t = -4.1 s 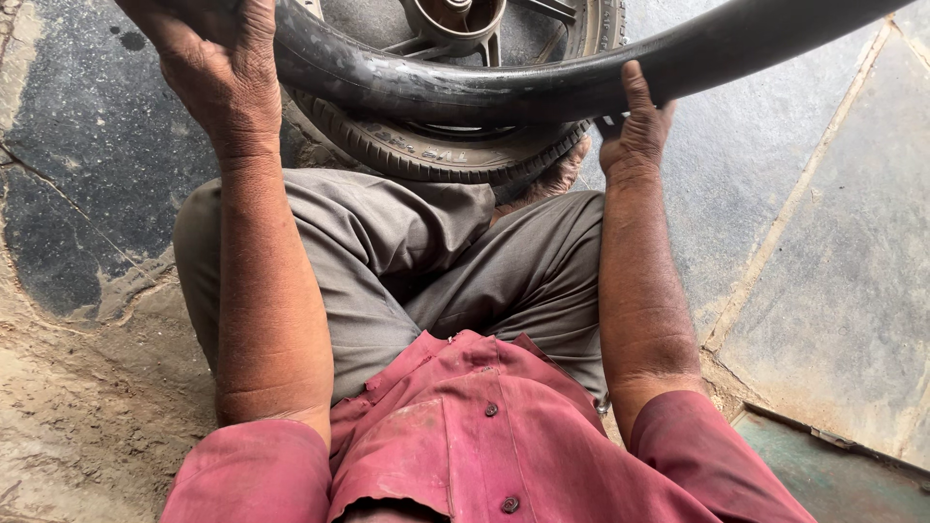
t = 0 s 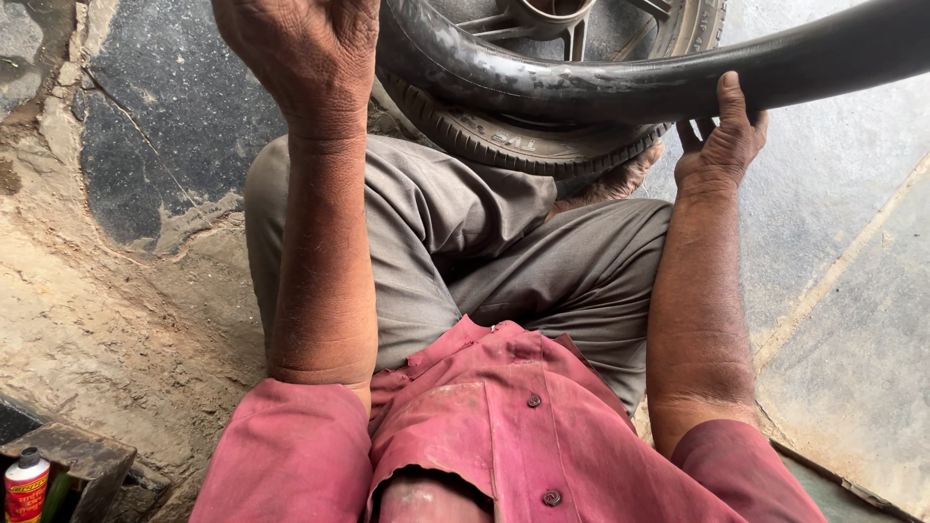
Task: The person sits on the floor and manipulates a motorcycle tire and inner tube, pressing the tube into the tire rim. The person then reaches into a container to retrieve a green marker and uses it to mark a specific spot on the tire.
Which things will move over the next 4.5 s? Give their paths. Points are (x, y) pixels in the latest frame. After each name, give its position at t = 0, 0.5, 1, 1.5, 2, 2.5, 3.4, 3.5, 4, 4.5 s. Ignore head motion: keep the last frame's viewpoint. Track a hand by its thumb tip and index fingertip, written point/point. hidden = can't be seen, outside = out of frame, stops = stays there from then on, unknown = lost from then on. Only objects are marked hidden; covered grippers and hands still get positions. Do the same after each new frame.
black rubber inner tube: (581, 93) (579, 90) (577, 99) (562, 92) outside outside (654, 9) (656, 10) (652, 21) (659, 7)
right hand: (726, 80)/(754, 83) (724, 78)/(753, 82) (718, 83)/(733, 80) (656, 85)/(684, 76) (612, 116)/(623, 57) (531, 160)/(552, 96) (525, 188)/(535, 128) (530, 192)/(533, 125) (513, 193)/(519, 131) (505, 171)/(516, 137)

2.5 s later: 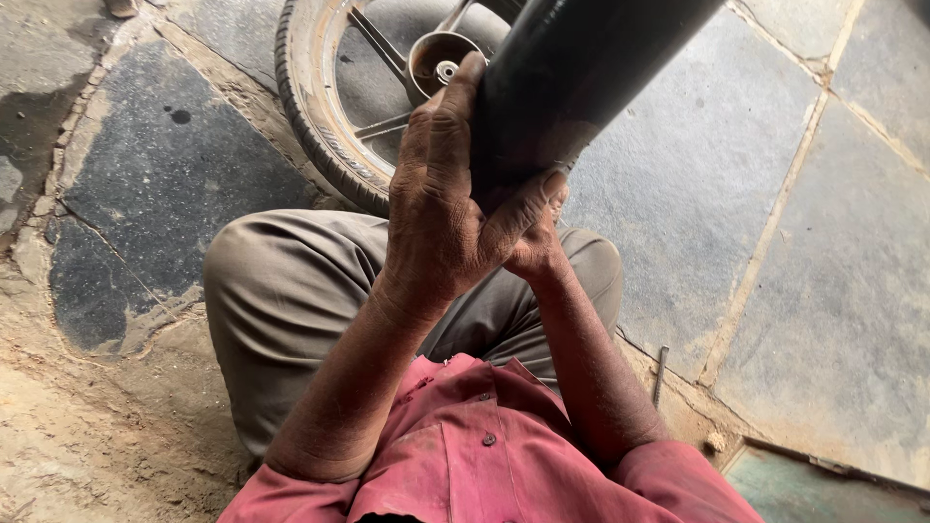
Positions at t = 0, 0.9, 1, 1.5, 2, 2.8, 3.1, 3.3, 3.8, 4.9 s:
black rubber inner tube: (567, 73) (525, 102) (527, 103) (528, 110) (529, 101) (387, 159) (372, 188) (384, 184) (436, 177) (424, 174)
left hand: (561, 183)/(461, 65) (548, 175)/(459, 52) (556, 163)/(459, 53) (580, 180)/(464, 55) (568, 178)/(452, 63) (412, 153)/(289, 59) (372, 142)/(251, 84) (361, 143)/(249, 81) (339, 163)/(236, 94) (338, 169)/(231, 100)
right hand: (468, 225)/(476, 171) (463, 249)/(469, 198) (468, 252)/(466, 196) (455, 254)/(456, 202) (445, 237)/(450, 207) (392, 233)/(409, 154) (381, 231)/(401, 157) (414, 229)/(425, 159) (526, 189)/(528, 130) (472, 215)/(472, 169)

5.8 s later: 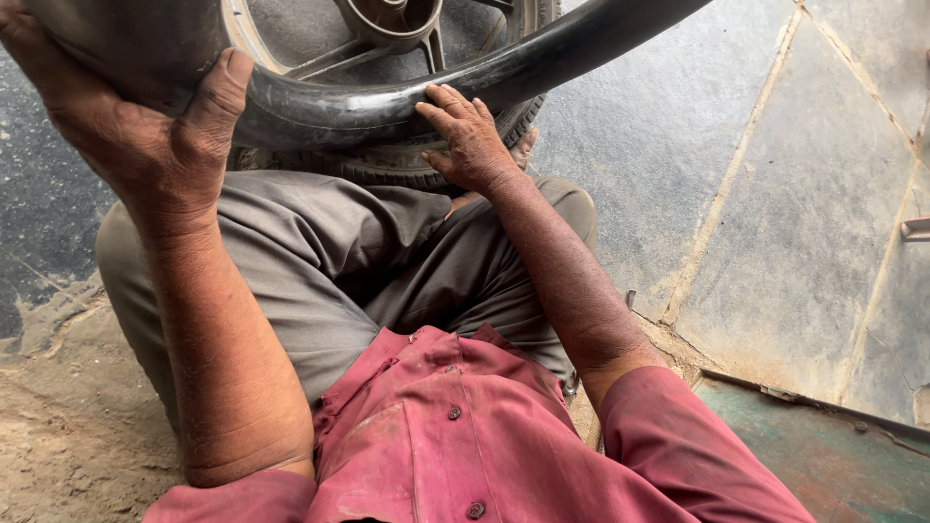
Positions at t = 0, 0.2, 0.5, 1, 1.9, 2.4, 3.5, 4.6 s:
black rubber inner tube: (356, 116) (356, 117) (351, 115) (358, 141) (379, 134) (395, 107) (389, 120) (385, 139)
left hand: (241, 105)/(44, 15) (230, 108)/(16, 35) (187, 77)/(3, 11) (92, 16)/outside (208, 62)/(123, 29) (195, 55)/(65, 35) (191, 55)/(52, 35) (191, 56)/(52, 16)
right hand: (424, 158)/(419, 105) (425, 157)/(421, 105) (447, 121)/(455, 85) (552, 58)/(558, 44) (537, 71)/(546, 59) (573, 61)/(586, 46) (569, 66)/(576, 55) (594, 66)/(614, 63)

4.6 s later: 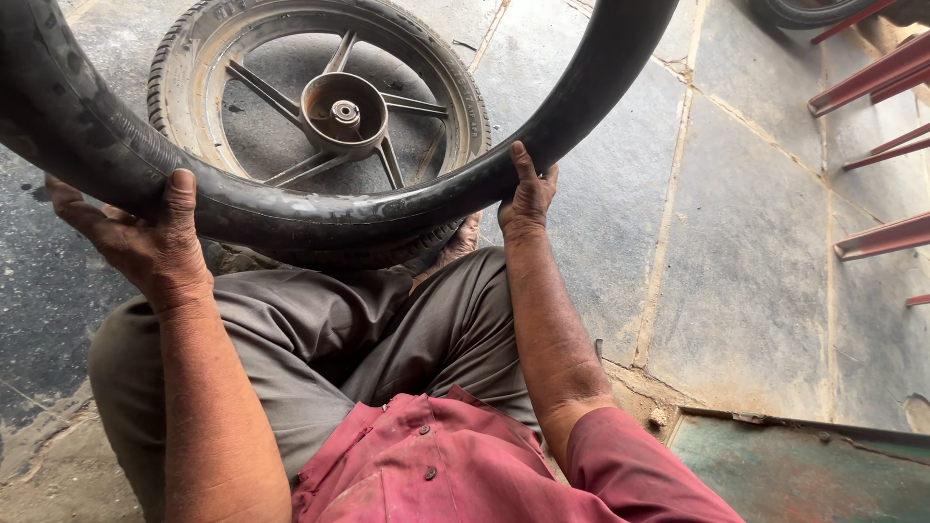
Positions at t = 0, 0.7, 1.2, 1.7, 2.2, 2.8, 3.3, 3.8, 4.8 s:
black rubber inner tube: (349, 227) (346, 221) (347, 205) (371, 205) (373, 210) (371, 205) (374, 201) (366, 203) (385, 196)
left hand: (186, 185)/(76, 170) (192, 183)/(88, 171) (194, 190)/(81, 176) (209, 176)/(120, 177) (208, 173)/(104, 168) (209, 173)/(100, 167) (207, 181)/(78, 170) (206, 175)/(103, 171) (219, 176)/(131, 171)
right hand: (513, 148)/(532, 143) (498, 163)/(518, 153) (503, 159)/(528, 150) (495, 155)/(528, 142) (502, 156)/(531, 148) (498, 159)/(538, 146) (500, 160)/(534, 150) (501, 161)/(537, 154) (531, 141)/(578, 129)

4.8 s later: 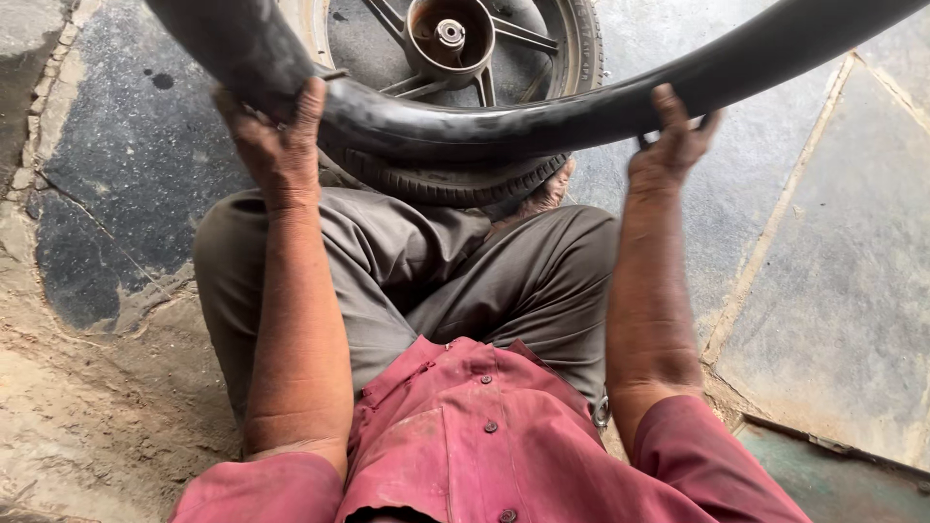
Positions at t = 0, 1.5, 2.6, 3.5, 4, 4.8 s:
black rubber inner tube: (480, 134) (404, 111) (443, 142) (445, 119) stops
left hand: (318, 87)/(234, 70) (361, 82)/(253, 53) (405, 138)/(366, 104) (556, 229)/(528, 198) (491, 238)/(456, 219) (470, 258)/(444, 247)
right hand: (656, 92)/(715, 84) (430, 156)/(428, 76) (460, 189)/(460, 119) (554, 148)/(561, 134) (509, 160)/(506, 147) (518, 174)/(518, 164)

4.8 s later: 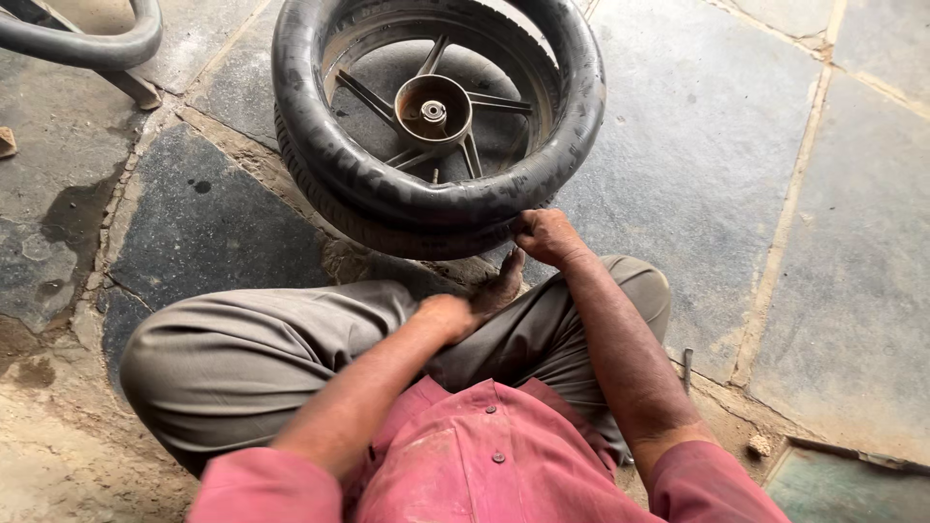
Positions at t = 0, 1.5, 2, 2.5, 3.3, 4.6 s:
left hand: (483, 316)/(461, 309) (493, 301)/(483, 284) (510, 294)/(484, 288) (514, 294)/(505, 262) (508, 300)/(481, 286) (481, 332)/(444, 332)
right hand: (514, 236)/(513, 227) (514, 235)/(515, 228) (515, 236)/(515, 229) (513, 237)/(513, 228) (512, 233)/(514, 228) (446, 260)/(423, 197)

